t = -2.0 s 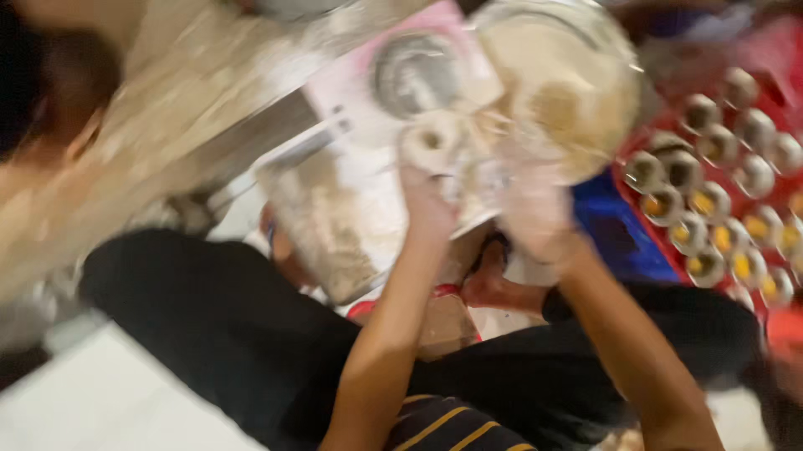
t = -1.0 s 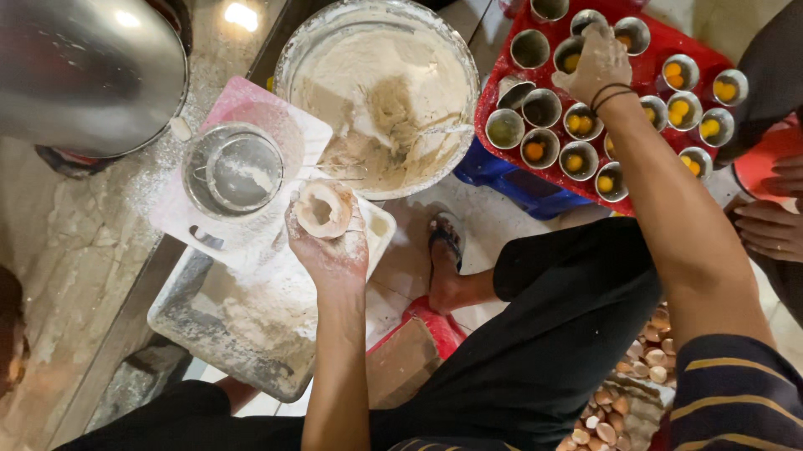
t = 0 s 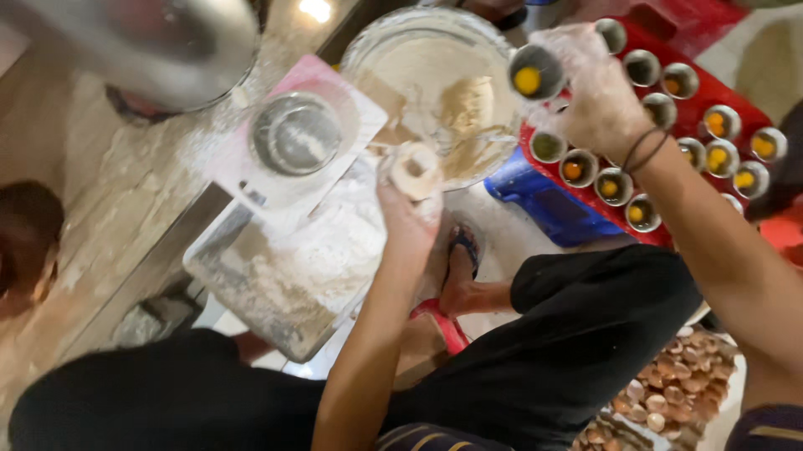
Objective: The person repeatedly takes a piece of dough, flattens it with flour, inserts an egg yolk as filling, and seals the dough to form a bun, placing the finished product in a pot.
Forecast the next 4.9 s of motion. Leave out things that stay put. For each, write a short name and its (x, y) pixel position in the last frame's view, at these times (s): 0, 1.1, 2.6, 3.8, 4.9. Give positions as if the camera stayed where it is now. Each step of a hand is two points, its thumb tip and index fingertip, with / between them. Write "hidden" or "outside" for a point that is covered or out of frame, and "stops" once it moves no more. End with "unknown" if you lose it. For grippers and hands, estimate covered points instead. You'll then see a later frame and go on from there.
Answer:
dough piece: (415, 169) (405, 194) (264, 256) (282, 236) (277, 242)
small metal cup: (536, 73) (625, 87) (618, 105) stops
left hand: (395, 156)/(397, 157) (386, 179)/(394, 178) (272, 225)/(284, 218) (257, 232)/(265, 223) (274, 233)/(291, 224)
right hand: (523, 111)/(531, 64) (594, 109)/(607, 104) (225, 300)/(239, 249) (302, 255)/(310, 243) (247, 267)/(248, 253)

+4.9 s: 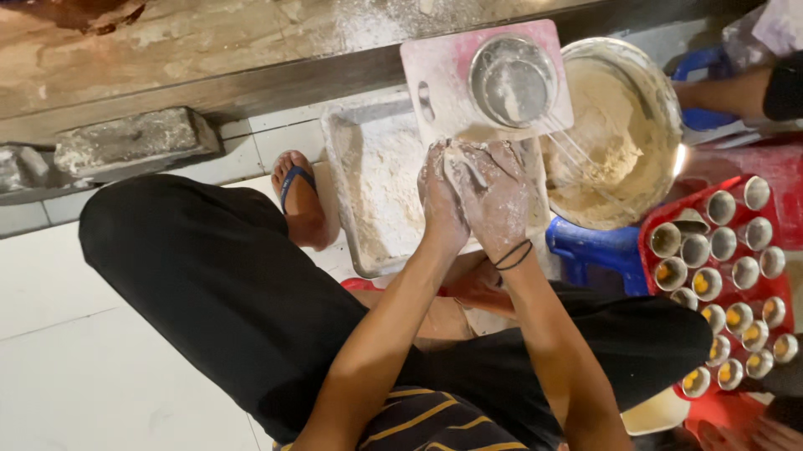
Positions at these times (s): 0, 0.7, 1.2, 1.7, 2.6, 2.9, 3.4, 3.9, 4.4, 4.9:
dough piece: (462, 167) (481, 142) (499, 65) outside hidden hidden hidden hidden hidden hidden
dough piece: hidden hidden hidden hidden hidden hidden hidden (566, 192) (628, 176) (606, 118)
wire mesh strainer: (516, 86) (516, 86) (499, 69) outside (516, 92) stops
dough-covered metal spoon: hidden hidden hidden hidden hidden (599, 193) (586, 198) (593, 203) (658, 187) (634, 179)
left hand: (445, 154)/(457, 157) (479, 112)/(494, 114) (410, 92)/(412, 75) (440, 230)/(447, 199) (438, 244)/(446, 220) (432, 213)/(428, 221) (431, 215)/(416, 197) (535, 189)/(521, 176) (638, 149)/(650, 156) (582, 101)/(610, 100)
right hand: (451, 173)/(459, 162) (576, 172)/(565, 172) (541, 151)/(530, 158) outside (576, 182)/(575, 172) (613, 193)/(614, 198) (585, 194)/(577, 200) (603, 212)/(599, 203) (664, 209)/(674, 197) (651, 216)/(657, 198)

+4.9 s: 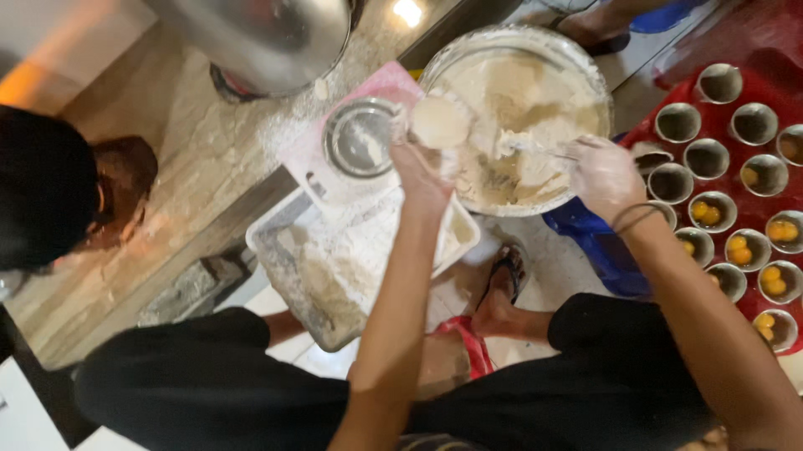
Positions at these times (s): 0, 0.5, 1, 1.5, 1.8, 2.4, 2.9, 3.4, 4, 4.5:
dough piece: (439, 123) (327, 239) (356, 237) (349, 228) (355, 230) (314, 246) (356, 226) (364, 233) (343, 226) (337, 225)
dough-covered metal spoon: (529, 147) (511, 178) stops
left hand: (405, 124)/(436, 106) (303, 235)/(326, 213) (346, 221)/(360, 215) (327, 218)/(354, 213) (331, 218)/(356, 212) (294, 233)/(309, 226) (336, 210)/(351, 202) (342, 200)/(359, 187) (338, 208)/(352, 201) (327, 206)/(347, 195)
right hand: (570, 172)/(566, 151) (392, 230)/(388, 219) (370, 201)/(357, 193) (370, 218)/(363, 195) (372, 213)/(381, 187) (371, 261)/(373, 251) (366, 256)/(359, 228) (371, 251)/(358, 212) (343, 241)/(331, 214) (356, 272)/(348, 255)

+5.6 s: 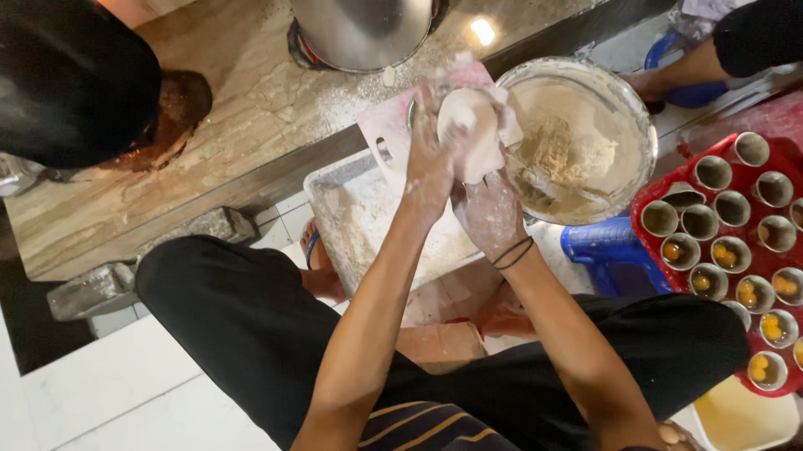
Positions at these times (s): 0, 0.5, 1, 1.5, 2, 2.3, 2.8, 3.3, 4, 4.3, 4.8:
dough piece: (469, 128) (478, 138) (446, 160) (515, 170) (547, 199) (562, 206) (582, 198) (629, 204) (450, 195) (431, 188) (435, 189)
small metal cup: (775, 233) (775, 233) (775, 233) (782, 231) (759, 197) (648, 171) (650, 167) outside (752, 234) stops
left hand: (481, 123)/(431, 99) (449, 118)/(448, 130) (440, 159)/(453, 158) (507, 160)/(516, 165) (541, 190)/(546, 186) (546, 185)/(551, 180) (562, 176)/(577, 181) (609, 181)/(627, 182) (432, 180)/(446, 180) (422, 176)/(435, 175) (426, 178)/(439, 177)
right hand: (466, 190)/(466, 166) (488, 183)/(507, 167) (504, 207)/(507, 209) (764, 238)/outside (723, 218)/(772, 186) (622, 215)/(659, 146) (624, 214)/(657, 140) (759, 187)/(776, 163) (490, 209)/(485, 187) (435, 212)/(439, 199) (429, 209)/(439, 197)

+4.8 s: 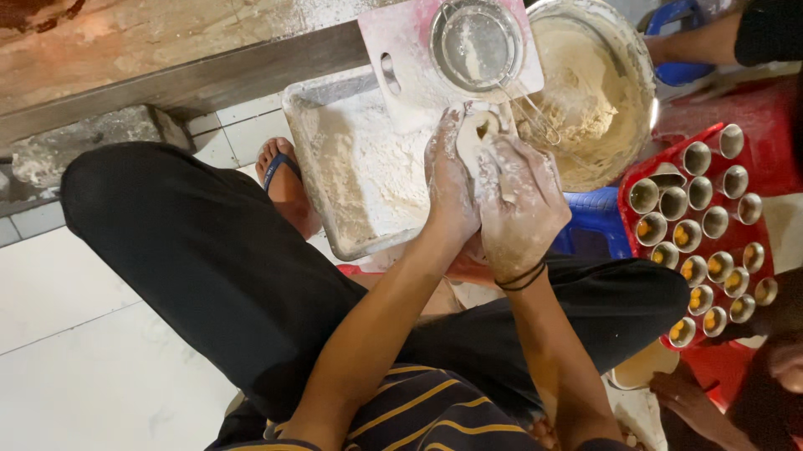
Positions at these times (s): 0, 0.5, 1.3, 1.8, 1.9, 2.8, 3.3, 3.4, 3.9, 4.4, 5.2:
dough piece: (481, 138) (486, 144) (395, 128) (435, 140) (440, 140) (452, 138) (444, 143) (446, 117) (477, 27) outside hidden
wire mesh strainer: (478, 45) (478, 45) (478, 45) (478, 45) (478, 45) (478, 45) (478, 45) (478, 45) (480, 25) outside hidden
left hand: (463, 120)/(475, 121) (477, 123)/(511, 123) (370, 119)/(393, 107) (417, 118)/(432, 115) (425, 117)/(442, 115) (435, 124)/(449, 123) (433, 104)/(454, 105) (438, 94)/(460, 92) (452, 11)/(466, 4) (344, 104)/(361, 111) (348, 89)/(356, 116)
right hand: (482, 164)/(498, 152) (477, 144)/(492, 131) (415, 174)/(421, 174) (455, 169)/(464, 161) (456, 166)/(469, 156) (448, 122)/(456, 123) (537, 136)/(524, 120) (527, 136)/(524, 131) (512, 128)/(506, 144) outside outside

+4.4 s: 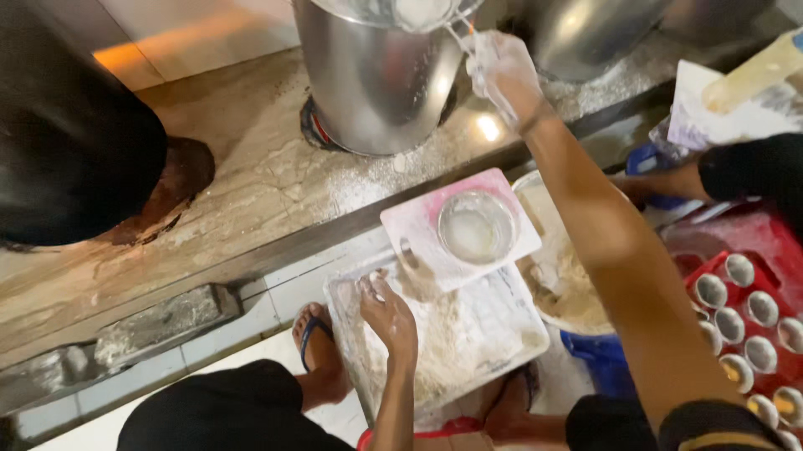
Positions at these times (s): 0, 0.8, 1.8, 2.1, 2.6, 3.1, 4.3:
dough piece: hidden hidden hidden hidden (562, 297) (634, 265) (405, 311)
wire mesh strainer: (424, 9) hidden (477, 225) stops
dough-covered metal spoon: hidden hidden (559, 274) (589, 294) (587, 301) (677, 276) (574, 284)
left hand: (372, 286)/(386, 287) (375, 278)/(382, 296) (421, 315)/(402, 326) (432, 329)/(414, 321) (497, 309)/(482, 299) (582, 255)/(594, 266) (390, 283)/(413, 281)
right hand: (476, 57)/(471, 57) (468, 36)/(467, 46) (565, 290)/(567, 292) (587, 286)/(594, 294) (614, 306)/(605, 300) (710, 290)/(694, 279) (467, 315)/(470, 314)

